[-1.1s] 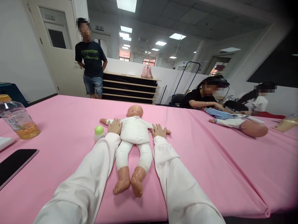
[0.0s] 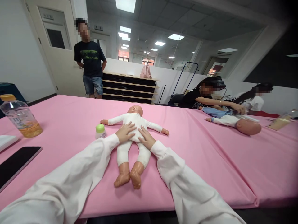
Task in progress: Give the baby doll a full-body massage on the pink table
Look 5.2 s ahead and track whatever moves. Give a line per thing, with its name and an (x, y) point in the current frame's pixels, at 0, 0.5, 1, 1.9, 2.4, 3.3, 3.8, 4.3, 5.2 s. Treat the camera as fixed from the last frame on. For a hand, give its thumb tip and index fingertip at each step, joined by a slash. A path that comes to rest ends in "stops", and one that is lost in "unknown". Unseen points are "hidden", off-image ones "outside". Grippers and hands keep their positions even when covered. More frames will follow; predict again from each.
left hand: (135, 134)/(137, 128) (128, 146)/(132, 144) (125, 156)/(132, 157) (126, 150)/(131, 145) (124, 160)/(131, 160) (127, 157)/(133, 152) (124, 161)/(131, 160) (125, 165)/(132, 165) (126, 160)/(133, 159)
right hand: (138, 138)/(138, 129) (138, 146)/(134, 145) (138, 157)/(132, 156) (138, 151)/(134, 149) (135, 164)/(129, 164) (138, 157)/(133, 154) (138, 160)/(133, 159) (137, 168)/(129, 167) (139, 157)/(132, 153)

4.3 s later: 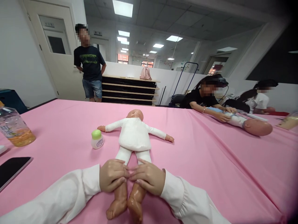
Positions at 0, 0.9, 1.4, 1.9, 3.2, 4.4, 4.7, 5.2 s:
left hand: (123, 178)/(131, 177) (125, 172)/(132, 169) (126, 185)/(132, 185) (120, 185)/(130, 181) (143, 144)/(147, 145) (139, 141)/(144, 141) (138, 135)/(140, 130) (138, 122)/(134, 116)
right hand: (137, 180)/(128, 179) (139, 167)/(132, 162) (136, 189)/(127, 179) (142, 199)/(130, 174) (127, 129)/(125, 129) (136, 127)/(129, 125) (138, 124)/(136, 119) (138, 127)/(139, 120)

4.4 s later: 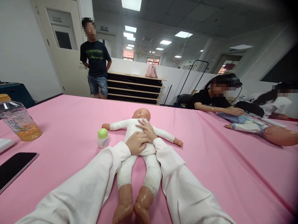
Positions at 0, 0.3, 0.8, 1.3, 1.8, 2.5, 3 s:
left hand: (146, 143)/(152, 143) (145, 137)/(147, 131) (146, 123)/(141, 116) (141, 124)/(135, 118) (131, 124)/(130, 124) (118, 120)/(114, 114) (129, 126)/(130, 123)
right hand: (142, 128)/(135, 125) (145, 125)/(143, 119) (145, 127)/(146, 120) (147, 129)/(149, 125) (141, 120)/(143, 118) (160, 131)/(161, 123) (154, 132)/(153, 128)

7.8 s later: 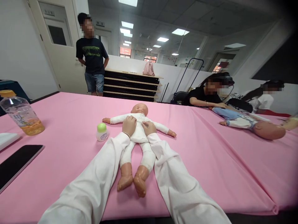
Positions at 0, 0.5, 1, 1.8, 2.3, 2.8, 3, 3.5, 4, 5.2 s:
left hand: (135, 121)/(136, 122) (139, 125)/(139, 126) (137, 132)/(137, 132) (138, 134)/(137, 135) (138, 129)/(138, 129) (139, 120)/(139, 120) (139, 117)/(139, 117) (138, 119)/(138, 119) (137, 123)/(136, 123) unknown
right hand: (142, 124)/(141, 123) (141, 126)/(140, 126) (143, 134)/(142, 133) (142, 136)/(141, 133) (141, 129)/(141, 129) (142, 122)/(141, 121) (142, 119)/(142, 119) (141, 120)/(139, 119) (142, 126)/(140, 126) (140, 102)/(142, 100)

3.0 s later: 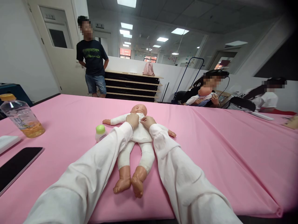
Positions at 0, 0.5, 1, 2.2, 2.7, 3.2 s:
left hand: (138, 118)/(138, 118) (137, 120)/(137, 120) (136, 124)/(136, 123) unknown
right hand: (141, 120)/(141, 120) (140, 121)/(139, 119) (141, 126)/(139, 127) (139, 102)/(141, 100) (142, 104)/(145, 102) (143, 106)/(152, 103)

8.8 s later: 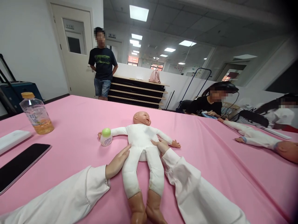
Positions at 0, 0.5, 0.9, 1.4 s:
baby doll with white cloth body: (142, 140) (166, 144) (186, 147) (216, 152)
left hand: (131, 150)/(134, 144) (134, 155)/(138, 156) (136, 157)/(139, 160) (131, 161)/(138, 160)

